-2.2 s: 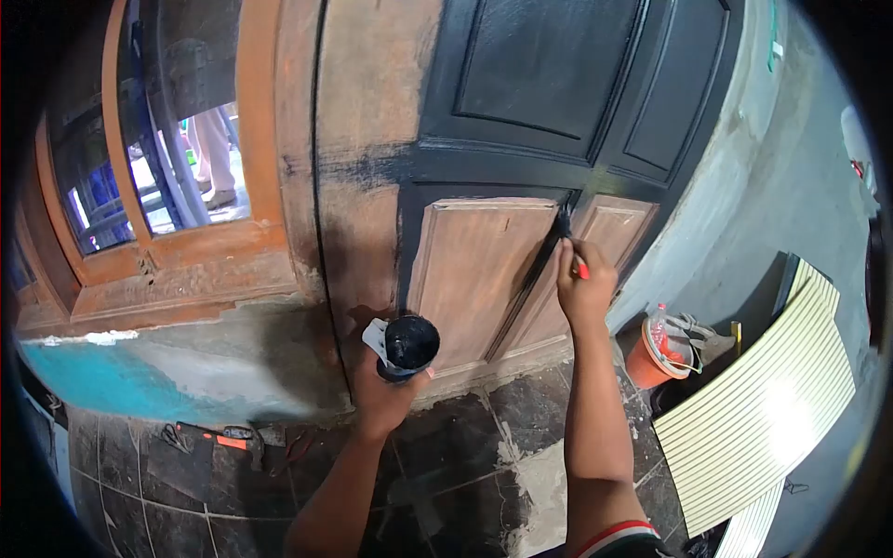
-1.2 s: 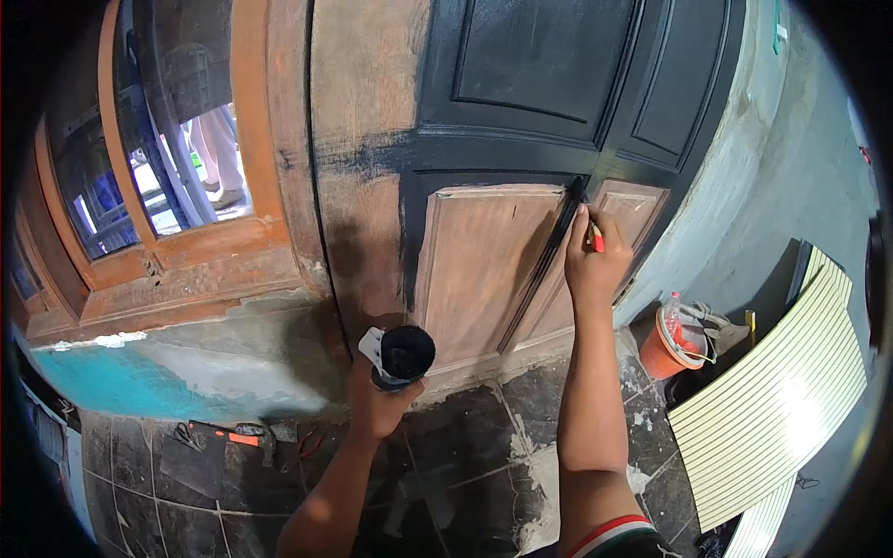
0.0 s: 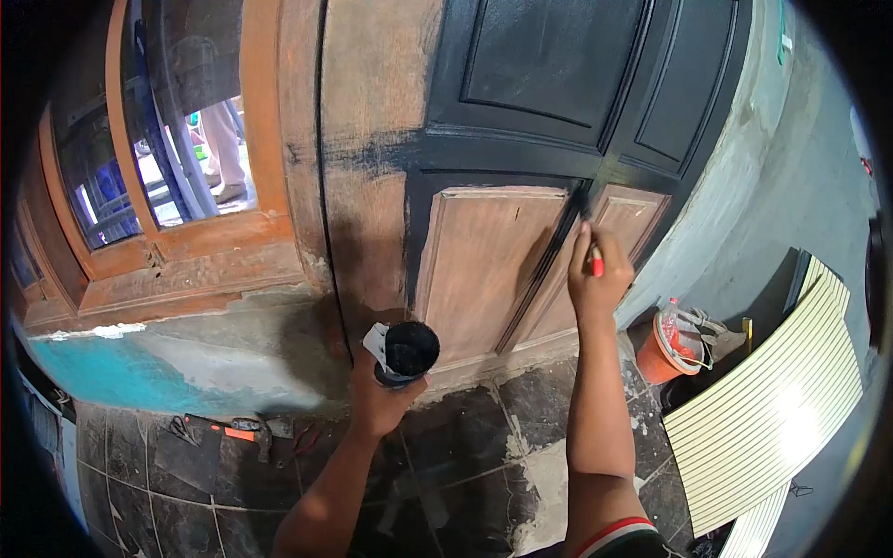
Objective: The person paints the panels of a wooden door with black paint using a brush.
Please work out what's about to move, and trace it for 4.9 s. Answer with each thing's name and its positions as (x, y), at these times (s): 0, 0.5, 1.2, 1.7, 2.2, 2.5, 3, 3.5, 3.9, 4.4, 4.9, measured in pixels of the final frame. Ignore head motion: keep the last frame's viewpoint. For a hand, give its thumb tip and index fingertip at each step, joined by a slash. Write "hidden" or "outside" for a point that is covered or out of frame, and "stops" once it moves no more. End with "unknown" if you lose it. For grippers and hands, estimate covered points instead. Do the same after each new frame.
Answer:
plastic cup of black paint: (406, 354) (404, 353) (407, 354) (408, 355) (425, 353) (443, 360) (448, 358) (448, 361) (449, 365) (438, 365) (436, 366)
red-tipped paintbrush: (590, 236) (586, 226) (596, 222) (563, 262) (535, 300) (591, 248) (537, 305) (530, 318) (609, 238) (526, 207) (503, 210)
left hand: (424, 377)/(393, 336) (423, 377)/(391, 334) (424, 376)/(396, 337) (427, 378)/(393, 336) (449, 378)/(419, 334) (464, 386)/(443, 350) (472, 385)/(438, 342) (471, 388)/(439, 341) (468, 390)/(446, 349) (459, 391)/(435, 353) (459, 391)/(438, 354)
right hand: (582, 228)/(587, 229) (580, 216)/(584, 215) (587, 207)/(590, 208) (554, 258)/(562, 259) (530, 297)/(535, 297) (583, 235)/(585, 230) (534, 302)/(537, 308) (529, 312)/(532, 311) (605, 228)/(600, 229) (530, 186)/(519, 202) (494, 185)/(499, 211)

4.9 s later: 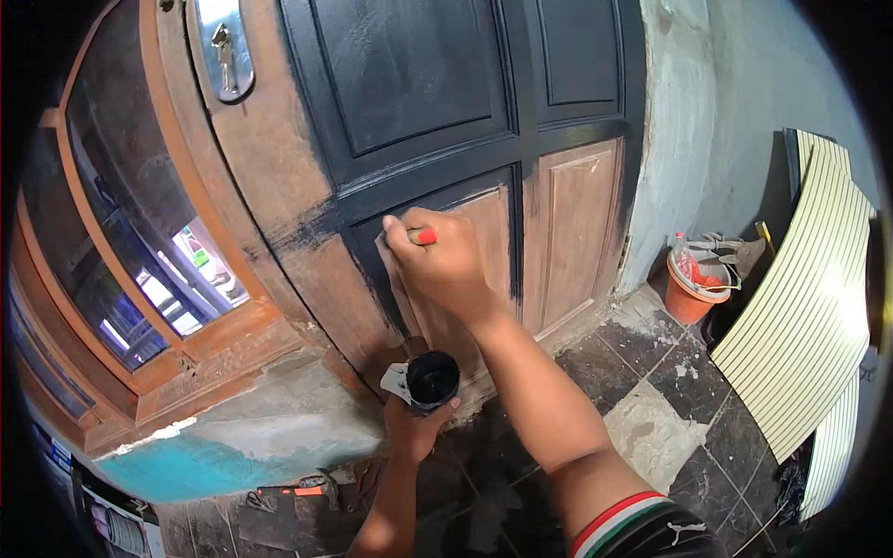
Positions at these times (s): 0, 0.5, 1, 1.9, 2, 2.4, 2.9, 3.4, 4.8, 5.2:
red-tipped paintbrush: (413, 236) (485, 198) (528, 171) (433, 207) (454, 193) (526, 163) (532, 162) (510, 160) (402, 212) (400, 224)
right hand: (394, 220)/(413, 238) (476, 179)/(481, 188) (518, 151)/(532, 170) (426, 185)/(443, 204) (440, 174)/(456, 199) (513, 146)/(524, 172) (517, 148)/(532, 168) (502, 150)/(518, 165) (384, 194)/(412, 213) (377, 207)/(405, 225)

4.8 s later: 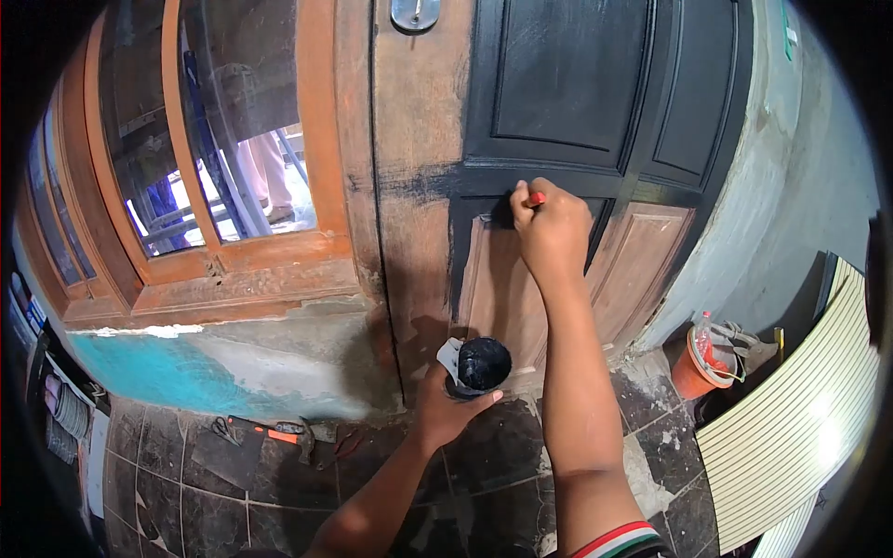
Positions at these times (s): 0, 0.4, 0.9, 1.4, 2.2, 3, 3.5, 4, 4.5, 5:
plastic cup of black paint: (479, 368) (476, 366) (460, 354) (460, 361) (462, 360) (466, 360) (470, 364) (470, 372) (461, 376) (454, 412)
red-tipped paintbrush: (525, 204) (527, 214) (492, 290) (468, 278) (537, 192) (536, 184) (508, 222) (521, 261) (514, 274) (479, 325)
left hand: (498, 393)/(475, 355) (495, 390)/(472, 353) (481, 378)/(454, 347) (480, 383)/(455, 350) (482, 384)/(456, 348) (485, 383)/(462, 349) (494, 387)/(469, 355) (488, 393)/(468, 364) (481, 393)/(460, 371) (471, 427)/(446, 407)
right hand: (516, 181)/(532, 208) (513, 190)/(528, 217) (482, 271)/(493, 280) (463, 285)/(469, 276) (531, 172)/(539, 197) (526, 169)/(536, 192) (512, 207)/(515, 211) (508, 254)/(514, 261) (499, 268)/(504, 263) (472, 323)/(476, 320)

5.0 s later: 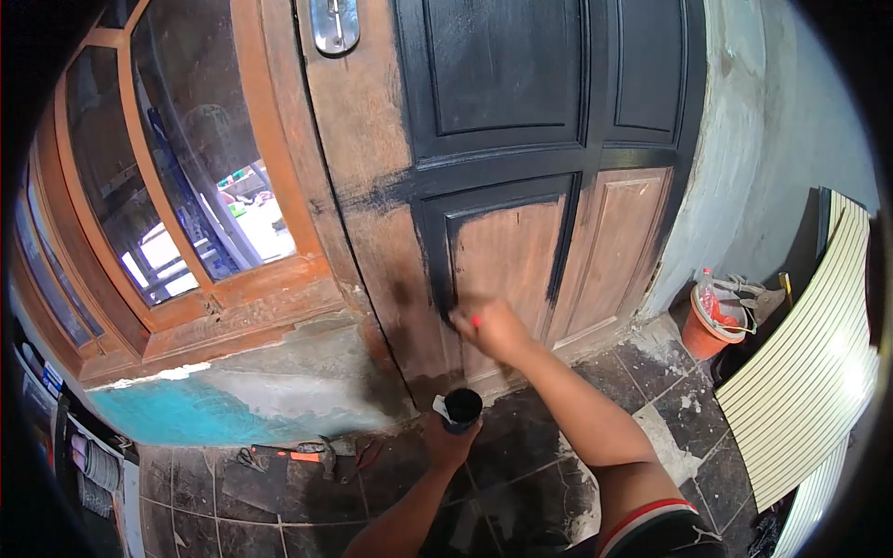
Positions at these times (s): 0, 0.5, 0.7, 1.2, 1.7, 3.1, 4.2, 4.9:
plastic cup of black paint: (460, 409) (456, 421) (453, 418) (467, 411) (466, 407) (459, 374) (455, 371) (450, 365)
red-tipped paintbrush: (466, 319) (475, 362) (519, 291) (551, 340) (555, 329) (479, 331) (482, 354) (482, 351)
left hand: (478, 421)/(452, 405) (473, 434)/(449, 414) (469, 430)/(445, 410) (483, 424)/(460, 403) (482, 422)/(459, 399) (478, 389)/(453, 361) (473, 386)/(450, 359) (468, 380)/(448, 354)
right hand: (458, 319)/(462, 316) (472, 363)/(473, 357) (510, 290)/(515, 287) (549, 341)/(552, 339) (553, 332)/(555, 325) (467, 341)/(481, 339) (475, 360)/(478, 354) (474, 357)/(477, 353)

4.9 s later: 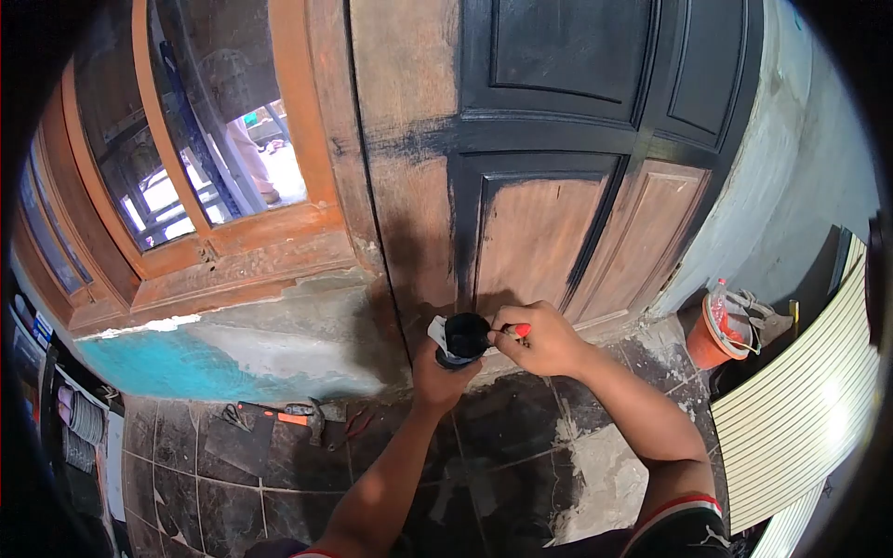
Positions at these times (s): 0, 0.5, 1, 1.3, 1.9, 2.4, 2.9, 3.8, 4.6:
plastic cup of black paint: (463, 340) (468, 340) (479, 338) (482, 340) (499, 353) (494, 353) (494, 353) (489, 358) (484, 358)
red-tipped paintbrush: (505, 332) (524, 341) (531, 357) (544, 355) (624, 271) (589, 307) (565, 328) (551, 355) (546, 352)
left hand: (481, 359)/(462, 329) (488, 358)/(468, 327) (499, 355)/(481, 325) (503, 359)/(483, 326) (516, 371)/(499, 341) (513, 373)/(492, 344) (513, 373)/(492, 342) (507, 377)/(487, 345) (502, 377)/(482, 349)
right hand: (495, 337)/(499, 333) (516, 345)/(512, 342) (518, 360)/(518, 349) (528, 355)/(530, 344) (618, 271)/(624, 263) (583, 306)/(585, 294) (564, 340)/(565, 328) (551, 364)/(550, 353) (536, 365)/(543, 359)

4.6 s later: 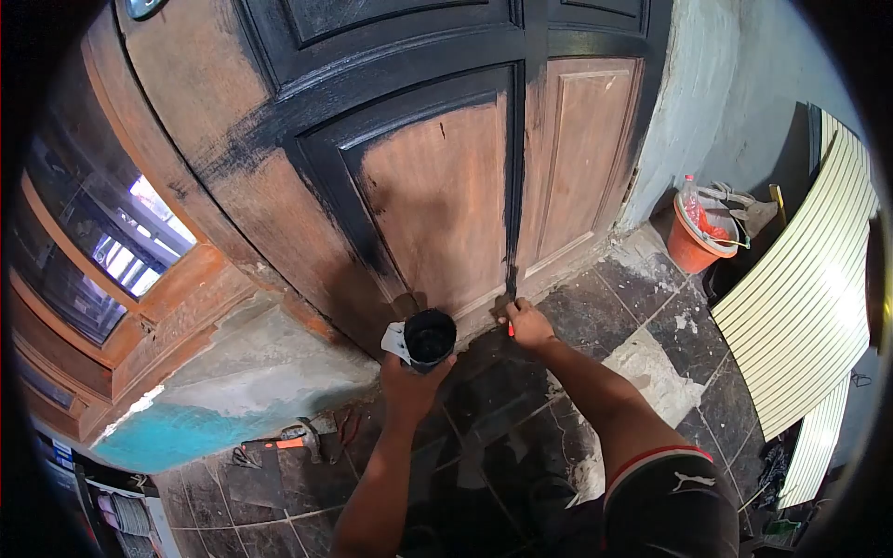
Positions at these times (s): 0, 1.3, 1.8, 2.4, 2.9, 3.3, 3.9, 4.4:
red-tipped paintbrush: (511, 303) (512, 286) (514, 275) (499, 305) (501, 312) (503, 313) (501, 300) (497, 301)
right hand: (503, 320)/(510, 311) (504, 295)/(506, 282) (504, 285)/(508, 275) (493, 318)/(491, 305) (499, 321)/(498, 309) (497, 318)/(498, 305) (494, 307)/(498, 297) (490, 306)/(493, 295)

